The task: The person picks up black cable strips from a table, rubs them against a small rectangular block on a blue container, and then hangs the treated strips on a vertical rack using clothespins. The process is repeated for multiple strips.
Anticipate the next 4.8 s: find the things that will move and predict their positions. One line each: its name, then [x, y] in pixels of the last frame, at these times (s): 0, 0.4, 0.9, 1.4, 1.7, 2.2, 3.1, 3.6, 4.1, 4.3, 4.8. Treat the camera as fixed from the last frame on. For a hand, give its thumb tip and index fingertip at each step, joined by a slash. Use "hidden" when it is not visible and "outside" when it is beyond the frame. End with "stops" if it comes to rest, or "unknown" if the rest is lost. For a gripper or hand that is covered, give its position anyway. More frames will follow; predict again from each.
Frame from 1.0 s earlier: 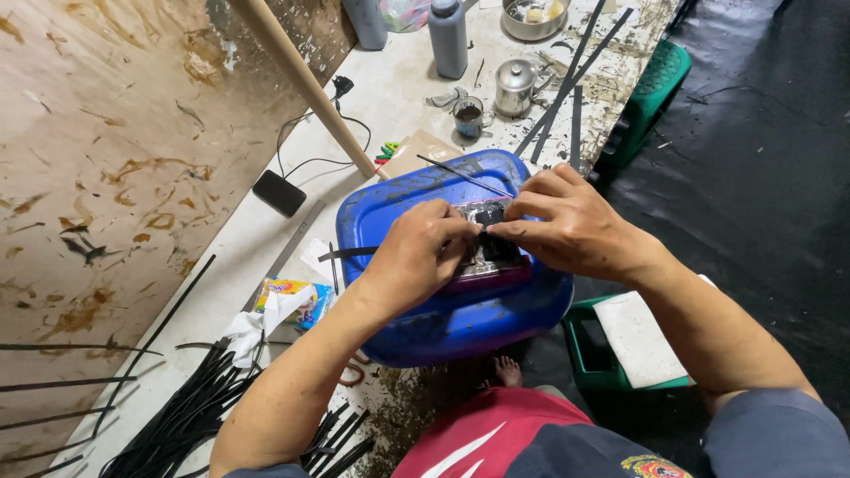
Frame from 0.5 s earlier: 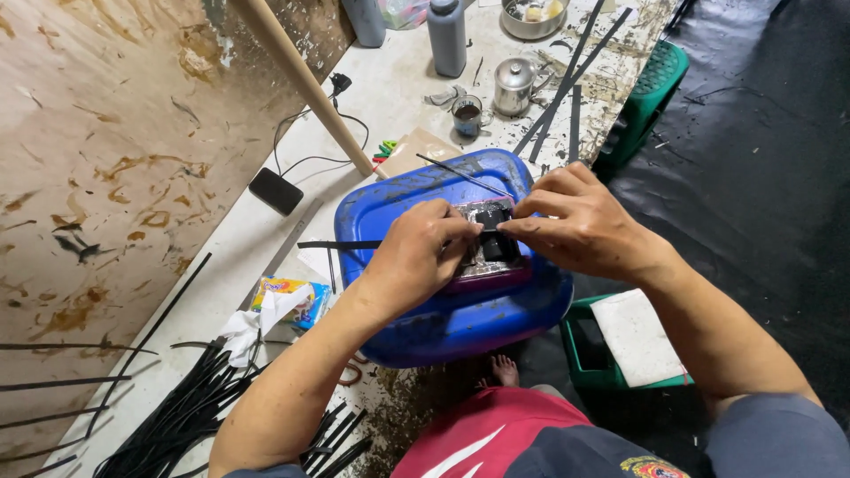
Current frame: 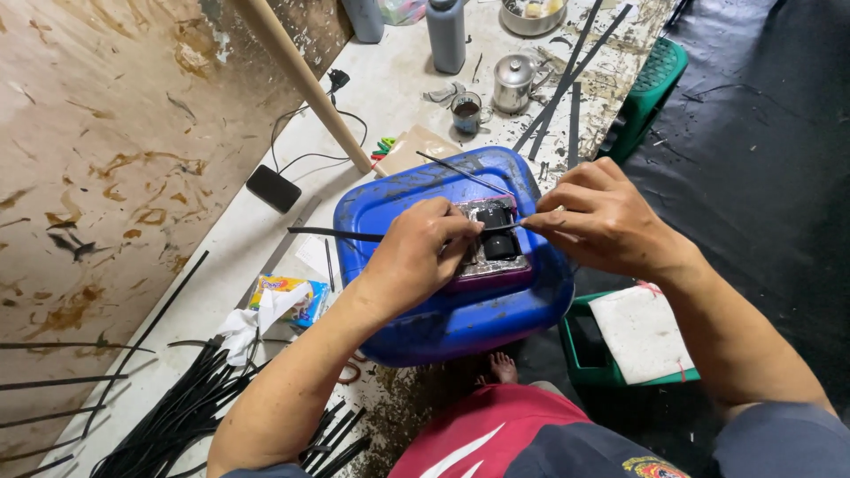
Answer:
black cable strip: [494, 230] [491, 231] [483, 228] [492, 231] [489, 230] [481, 229] [513, 228] [485, 229] [504, 227] [512, 226] [528, 225]
left hand: [467, 236]/[475, 244] [466, 238]/[474, 245] [468, 237]/[474, 243] [467, 237]/[475, 245] [466, 237]/[475, 244] [468, 237]/[476, 241] [466, 237]/[474, 243] [469, 237]/[476, 243] [467, 238]/[479, 243] [463, 240]/[487, 240] [464, 251]/[504, 226]
right hand: [533, 224]/[529, 228] [528, 225]/[520, 229] [506, 225]/[500, 231] [521, 225]/[516, 230] [522, 226]/[515, 230] [504, 227]/[497, 232] [555, 227]/[545, 229] [514, 228]/[503, 232] [547, 223]/[528, 226] [552, 224]/[533, 225] [569, 216]/[547, 223]

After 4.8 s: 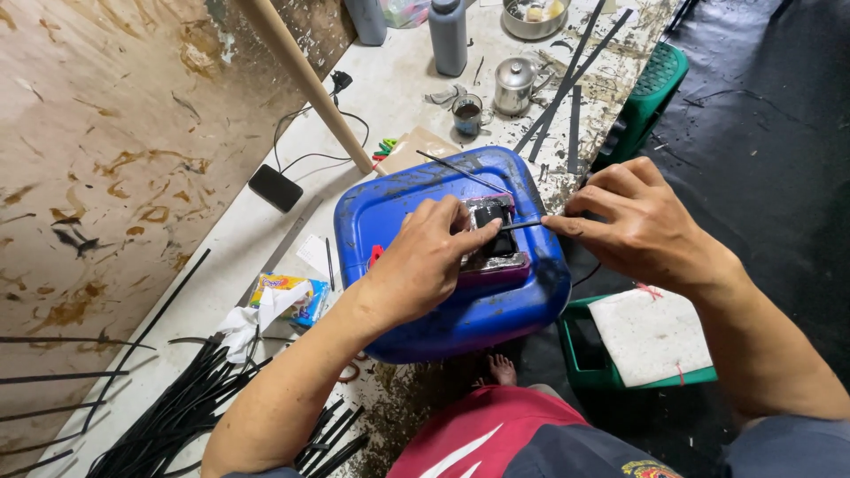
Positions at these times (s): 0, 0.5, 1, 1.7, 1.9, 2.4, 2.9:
black cable strip: [526, 224] [540, 223] [553, 221] [564, 217] [566, 216] [582, 221] [567, 309]
left hand: [463, 250]/[502, 226] [459, 248]/[516, 223] [472, 248]/[528, 220] [471, 246]/[538, 217] [470, 244]/[538, 216] [497, 255]/[488, 261] [533, 318]/[527, 340]
right hand: [566, 216]/[544, 222] [584, 214]/[561, 218] [597, 213]/[574, 216] [610, 216]/[584, 213] [613, 216]/[587, 215] [622, 226]/[609, 226] [614, 313]/[587, 308]

